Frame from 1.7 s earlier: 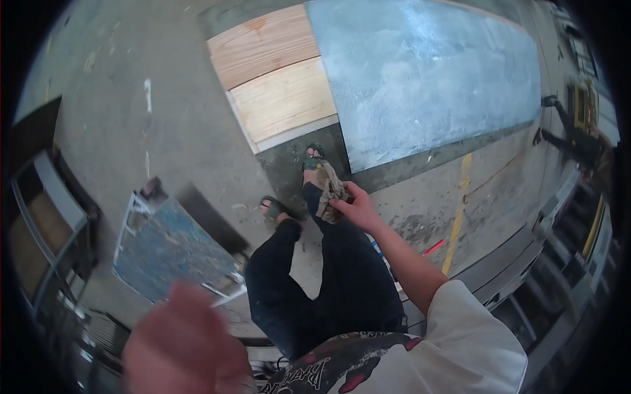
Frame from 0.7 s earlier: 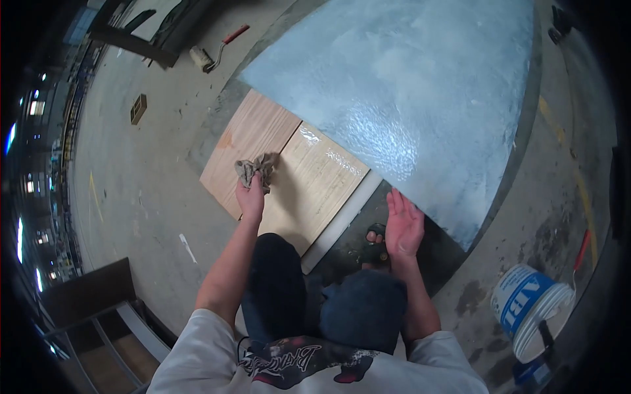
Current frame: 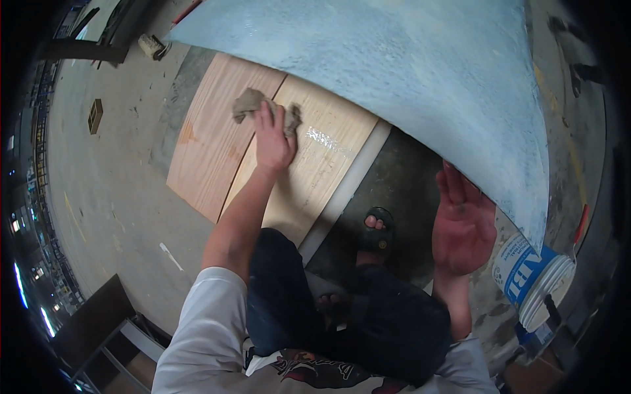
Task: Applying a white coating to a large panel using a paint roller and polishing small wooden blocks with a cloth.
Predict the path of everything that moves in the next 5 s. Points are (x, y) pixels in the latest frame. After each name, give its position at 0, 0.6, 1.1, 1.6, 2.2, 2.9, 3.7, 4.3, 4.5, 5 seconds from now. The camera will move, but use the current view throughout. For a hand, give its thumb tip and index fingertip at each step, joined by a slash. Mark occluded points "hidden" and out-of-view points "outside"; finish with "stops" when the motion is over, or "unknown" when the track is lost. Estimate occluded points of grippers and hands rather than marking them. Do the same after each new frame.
grey-brown cloth rag: (264, 108) (349, 144) (294, 109) (350, 133) (291, 168) (267, 161) (268, 165) stops
large blue-grey coated sheet: (414, 54) (415, 41) (415, 63) (417, 51) (428, 52) (398, 55) (526, 195) hidden hidden (395, 1)
left hand: (292, 133)/(284, 109) (331, 161)/(332, 137) (323, 119)/(294, 99) (361, 153)/(359, 123) (301, 168)/(286, 151) (269, 172)/(268, 152) (286, 169)/(273, 155) (268, 222)/(259, 206) (260, 224)/(252, 208) (251, 219)/(243, 204)
right hand: (486, 218)/(480, 167) (490, 214)/(479, 158) (491, 220)/(460, 206) (494, 221)/(465, 200) (498, 225)/(472, 203) (443, 215)/(437, 165) (398, 195)/(382, 172) (386, 181)/(375, 170) (387, 184)/(377, 174) (405, 233)/(406, 221)

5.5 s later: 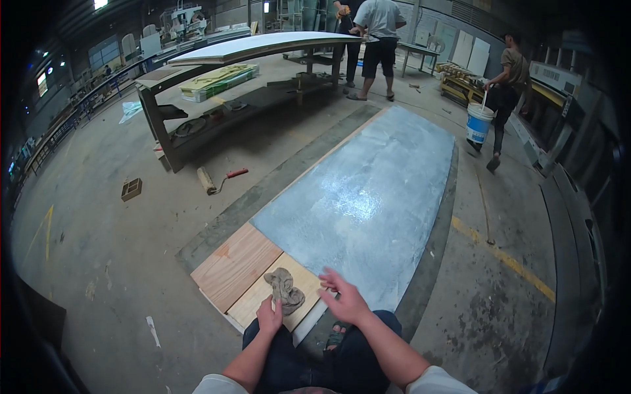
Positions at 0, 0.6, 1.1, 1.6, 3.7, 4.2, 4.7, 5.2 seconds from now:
left hand: (279, 301)/(271, 295) (288, 303)/(281, 298) (305, 376)/(292, 365) outside/(179, 382) unknown
right hand: (326, 289)/(331, 269) (321, 297)/(326, 284) (340, 327)/(347, 322) outside outside outside unknown

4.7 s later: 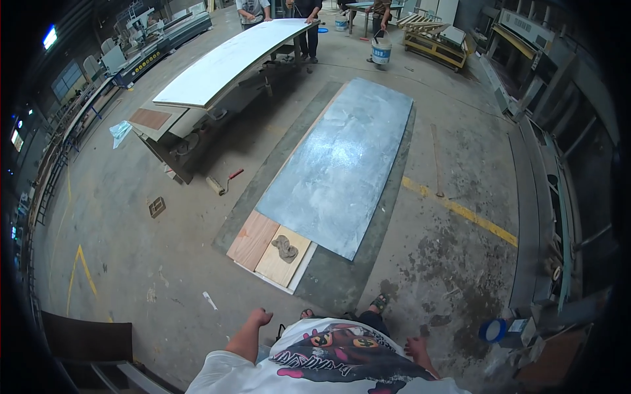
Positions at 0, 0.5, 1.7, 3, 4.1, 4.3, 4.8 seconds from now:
left hand: (274, 313)/(265, 311) (376, 278)/(364, 275) (439, 163)/(428, 165) (434, 92)/(428, 95) (430, 65)/(426, 68) (425, 52)/(421, 55) (413, 53)/(413, 56)
right hand: (408, 336)/(406, 339) (456, 298)/(454, 299) (489, 225)/(488, 226) (490, 124)/(489, 127) (459, 71)/(459, 73) (459, 66)/(458, 68) (438, 55)/(440, 57)

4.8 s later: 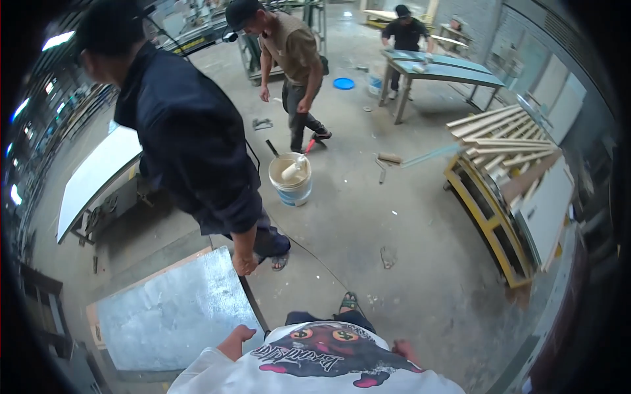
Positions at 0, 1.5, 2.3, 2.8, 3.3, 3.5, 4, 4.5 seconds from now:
left hand: (258, 330)/(248, 335) (298, 208)/(299, 219) (278, 236)/(280, 248) (303, 260)/(309, 269) (274, 260)/(277, 268) (268, 256)/(272, 263) (288, 259)/(292, 268) (266, 247)/(265, 256)
right hand: (393, 340)/(394, 344) (306, 163)/(308, 164) (297, 163)/(299, 164) (292, 166)/(294, 167) (311, 154)/(313, 155) (320, 149)/(323, 150) (307, 151)/(310, 152) (307, 158)/(311, 159)

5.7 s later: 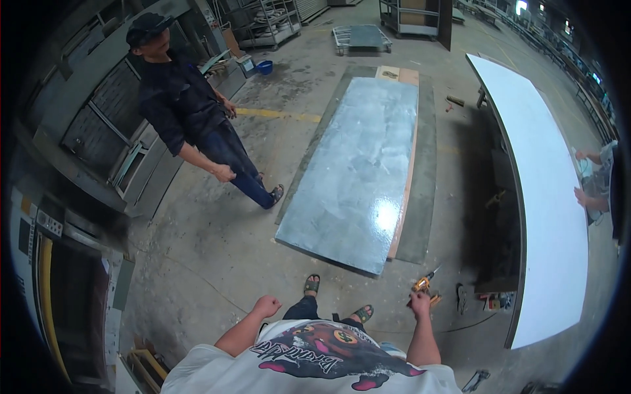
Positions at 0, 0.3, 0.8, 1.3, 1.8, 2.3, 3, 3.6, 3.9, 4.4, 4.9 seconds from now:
left hand: (282, 304)/(277, 306) (276, 281)/(277, 290) (296, 239)/(293, 240) (275, 249)/(271, 249) (290, 242)/(287, 244) (282, 244)/(280, 244) (279, 247)/(277, 248) (268, 251)/(268, 245) (285, 305)/(282, 305) (294, 329)/(292, 324) (501, 336)/(510, 336)
right hand: (411, 294)/(410, 298) (387, 312)/(386, 317) (373, 316)/(371, 319) (364, 319)/(362, 322) (349, 315)/(349, 319) (353, 313)/(352, 316) (353, 311)/(352, 316) (358, 325)/(360, 326) (349, 375)/(349, 376) outside (522, 328)/(519, 329)

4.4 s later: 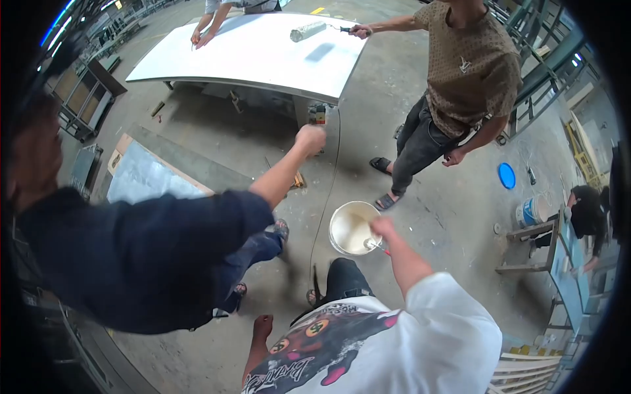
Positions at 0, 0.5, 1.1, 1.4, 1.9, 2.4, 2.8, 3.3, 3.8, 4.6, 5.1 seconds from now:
red-handled paint roller: (380, 247) (380, 247) (380, 247) (380, 247) (380, 247) (380, 247) (380, 247) (380, 247) (383, 251) (345, 226) (345, 228)
left hand: (271, 313)/(270, 315) (318, 107)/(326, 98) (304, 177)/(300, 177) (282, 221)/(275, 223) (292, 295)/(287, 298) (306, 283)/(302, 278) outside (402, 334)/(398, 314) (316, 383)/(311, 391) (342, 338)/(344, 339) (340, 335)/(343, 337)
right hand: (370, 223)/(371, 226) (321, 86)/(321, 88) (353, 102)/(355, 104) (340, 100)/(342, 103) (349, 175)/(352, 177) (386, 232)/(389, 236) (368, 262)/(366, 256) (407, 275)/(410, 272) (393, 263)/(397, 254) (351, 230)/(355, 229) (352, 235)/(355, 234)

